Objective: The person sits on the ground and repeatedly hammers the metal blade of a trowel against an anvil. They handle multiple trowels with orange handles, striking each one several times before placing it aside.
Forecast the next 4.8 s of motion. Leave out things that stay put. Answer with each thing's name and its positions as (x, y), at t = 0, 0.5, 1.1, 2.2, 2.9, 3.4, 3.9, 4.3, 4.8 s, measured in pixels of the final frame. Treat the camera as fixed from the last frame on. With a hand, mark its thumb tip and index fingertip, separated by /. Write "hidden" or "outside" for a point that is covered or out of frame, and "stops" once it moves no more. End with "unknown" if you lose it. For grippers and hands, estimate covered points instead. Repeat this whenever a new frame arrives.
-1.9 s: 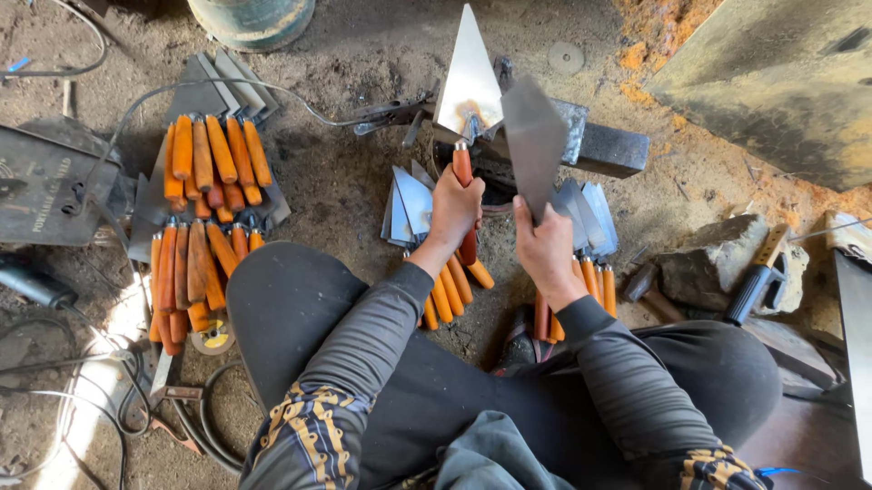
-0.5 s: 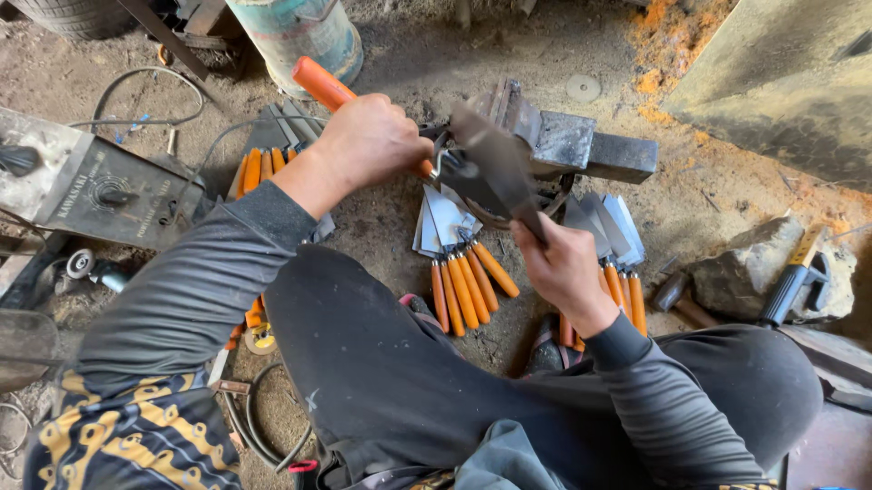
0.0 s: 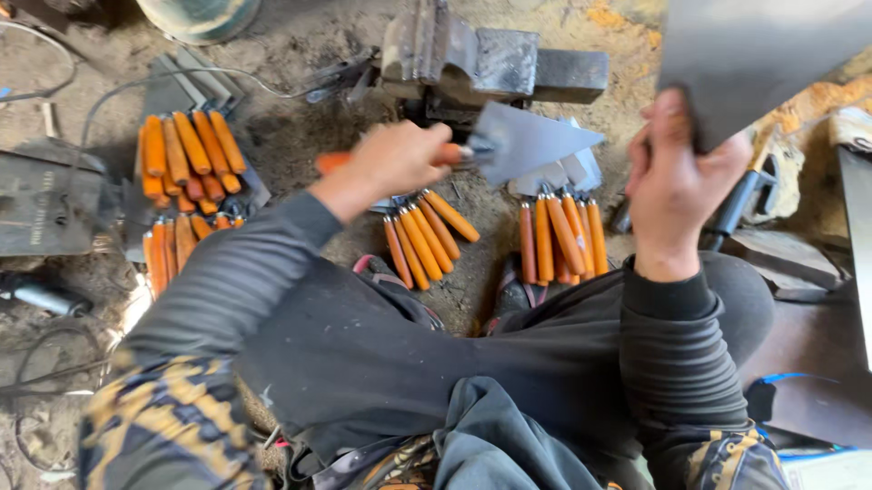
flat steel plate: (756, 54) (798, 37) (724, 34) (670, 19) (478, 85) (449, 88) (447, 97) (460, 94) (464, 106)
trowel with reddish handle: (463, 154) (560, 177) (559, 193) (564, 199) stops
trowel with orange handle: hidden hidden (404, 171) (415, 202) (384, 118) (384, 115) (384, 115) (386, 115) (391, 126)
left hand: (439, 172)/(433, 150) (564, 189)/(555, 159) (579, 211)/(581, 210) (406, 232)/(422, 224) (424, 148)/(405, 152) (423, 150)/(405, 151) (423, 151)/(407, 153) (424, 152)/(409, 155) (443, 154)/(422, 151)
right hand: (672, 101)/(649, 127) (736, 66)/(718, 89) (680, 67)/(660, 103) (605, 98)/(594, 120) (471, 159)/(473, 173) (461, 157)/(464, 156) (456, 159)/(461, 153) (460, 156)/(465, 156) (470, 168)/(496, 182)

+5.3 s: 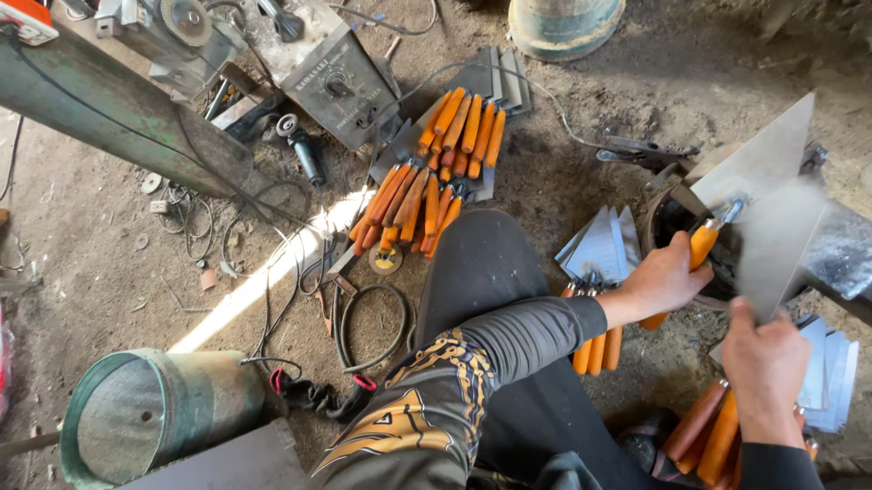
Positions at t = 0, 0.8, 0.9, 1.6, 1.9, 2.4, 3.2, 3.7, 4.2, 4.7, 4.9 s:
flat steel plate: (779, 245) (856, 256) outside (776, 229) (797, 233) (766, 228) outside outside outside outside outside
trowel with orange handle: (713, 225) (710, 239) (705, 225) (703, 198) (702, 196) (702, 210) (821, 374) (804, 391) (790, 402) stops
trowel with dark orange handle: hidden hidden hidden hidden hidden hidden hidden (732, 301) (642, 285) (607, 258) (622, 256)
left hand: (713, 271)/(686, 260) (668, 258)/(683, 236) (665, 231)/(679, 219) (674, 176)/(669, 178) (684, 171)/(676, 172) (687, 182)/(681, 183) (815, 392)/(771, 378) (804, 432)/(741, 451) (605, 305)/(593, 301) (577, 258)/(566, 254) (575, 270)/(574, 263)
right hand: (750, 307)/(756, 323) (781, 309)/(766, 330) (784, 312)/(772, 326) (761, 287)/(763, 283) (751, 277)/(750, 289) (750, 276)/(755, 282) outside outside outside outside outside

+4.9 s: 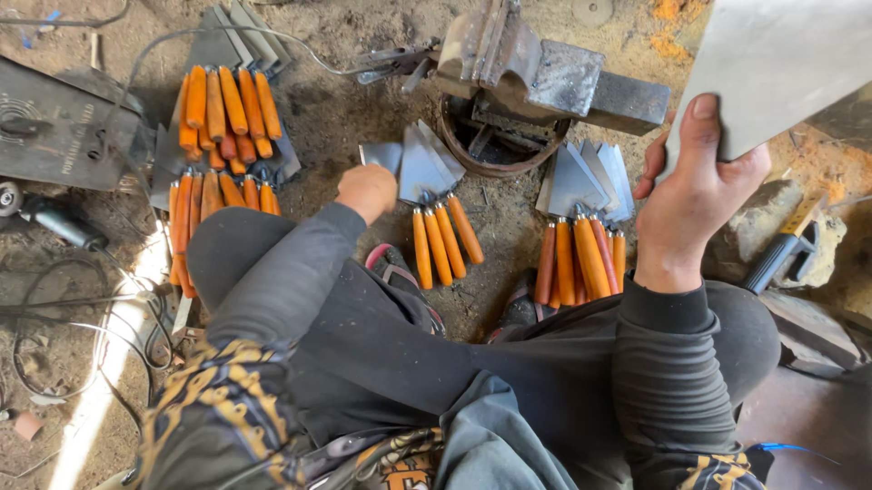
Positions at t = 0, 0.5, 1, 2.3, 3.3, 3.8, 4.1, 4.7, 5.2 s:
flat steel plate: (770, 68) (628, 48) (494, 82) (485, 101) (500, 88) (498, 84) (503, 83) (497, 86) (495, 90)
trowel with dark orange handle: (371, 177) (411, 87) (404, 54) (390, 72) (385, 73) (381, 72) (382, 72) (376, 71) (374, 78)
left hand: (381, 201)/(378, 194) (460, 117)/(440, 126) (471, 122)/(454, 129) (464, 128)/(451, 129) stops
right hand: (709, 95)/(680, 130) (568, 133)/(557, 155) (504, 140)/(510, 151) (490, 154)/(497, 146) (491, 153)/(498, 149) (492, 155)/(498, 143) (489, 152)/(496, 152) (488, 152)/(495, 148) (490, 158)/(504, 153)

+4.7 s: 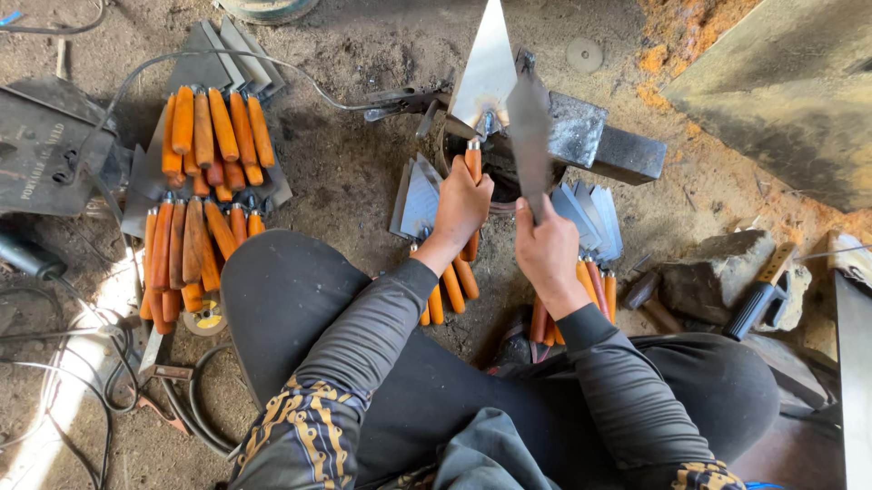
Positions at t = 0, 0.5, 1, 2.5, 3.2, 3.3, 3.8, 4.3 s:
flat steel plate: (530, 139) (525, 142) (513, 152) (518, 151) (563, 170) (614, 204) outside outside
trowel with dark orange handle: (473, 144) (471, 150) (468, 152) (464, 158) (437, 184) (434, 186) (518, 211) (600, 227)
left hand: (484, 178)/(471, 176) (485, 175)/(471, 175) (484, 176)/(472, 174) (485, 177)/(472, 183) (398, 192)/(397, 183) (400, 186)/(399, 180) (485, 225)/(474, 204) (609, 239)/(584, 239)
right hand: (518, 201)/(522, 197) (517, 206)/(528, 201) (517, 206)/(522, 197) (518, 202)/(526, 202) (547, 240)/(545, 234) (570, 267)/(567, 251) (806, 252)/(771, 252) outside/(868, 243)

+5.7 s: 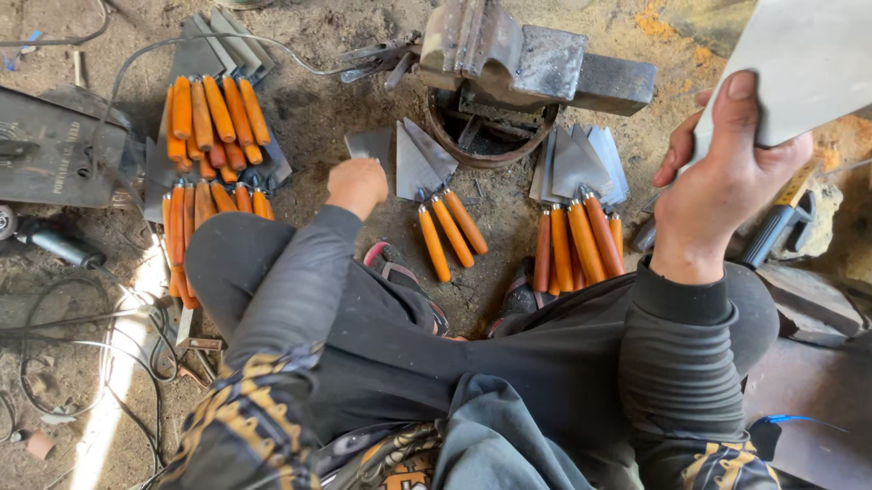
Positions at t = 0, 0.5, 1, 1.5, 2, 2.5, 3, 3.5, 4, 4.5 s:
flat steel plate: (804, 65) (647, 36) (527, 74) (463, 98) (502, 65) (495, 51) (455, 125) (487, 166) outside outside
trowel with orange handle: (362, 174) (418, 86) (425, 86) (426, 92) (424, 98) (410, 104) (363, 149) (353, 168) (524, 197) (571, 192)
left hand: (374, 189)/(372, 182) (429, 118)/(407, 123) (445, 115)/(428, 124) (443, 120)/(428, 129) (440, 127)/(424, 124) (427, 139)/(416, 151) (327, 147)/(340, 136) (329, 138)/(324, 141) (510, 212)/(500, 185) (577, 203)/(553, 211)
right hand: (748, 80)/(708, 114) (565, 137)/(557, 153) (485, 141)/(487, 150) (469, 155)/(475, 146) (484, 144)/(491, 149) (485, 137)/(491, 132) (479, 189)/(484, 182) (466, 225)/(468, 218) (833, 137)/(789, 155) (832, 110)/(786, 139)

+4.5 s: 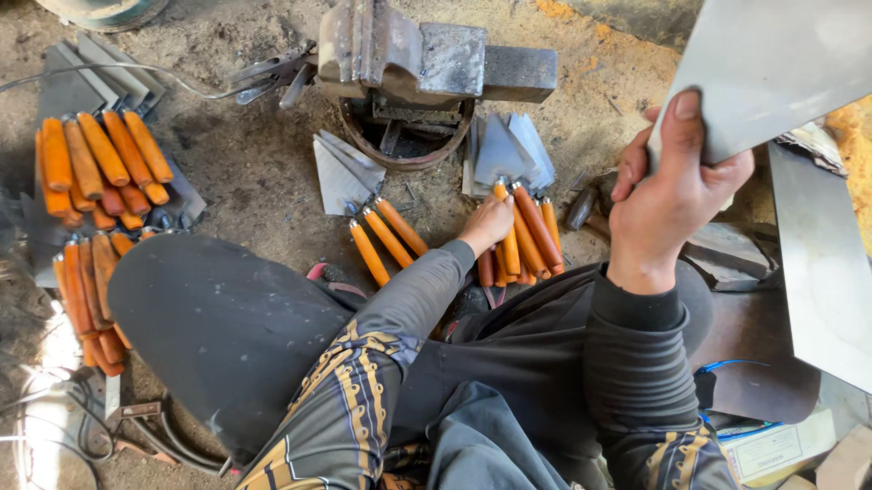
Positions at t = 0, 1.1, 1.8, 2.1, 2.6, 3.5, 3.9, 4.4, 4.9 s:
flat steel plate: (777, 71) (643, 59) (538, 48) (433, 76) (391, 78) (380, 111) (417, 92) (386, 109) (372, 174)
trowel with orange handle: (499, 185) (440, 223) stops
trowel with orange handle: (353, 223) (360, 229) (349, 137) (346, 117) (348, 116) (347, 125) (346, 121) (345, 127) (301, 168)
left hand: (508, 194)/(488, 204) (381, 233)/(369, 238) (347, 176)/(330, 177) (358, 134)/(339, 141) (357, 140)/(344, 149) (355, 140)/(343, 148) (357, 143)/(347, 153) (360, 148)/(354, 162) (262, 193)/(262, 183)
right hand: (690, 97)/(661, 124) (590, 87)/(572, 120) (473, 149)/(467, 168) (427, 172)/(431, 182) (401, 167)/(408, 158) (394, 174)/(403, 162) (406, 165)/(414, 175) (397, 179)/(404, 185) (379, 216)/(385, 212)

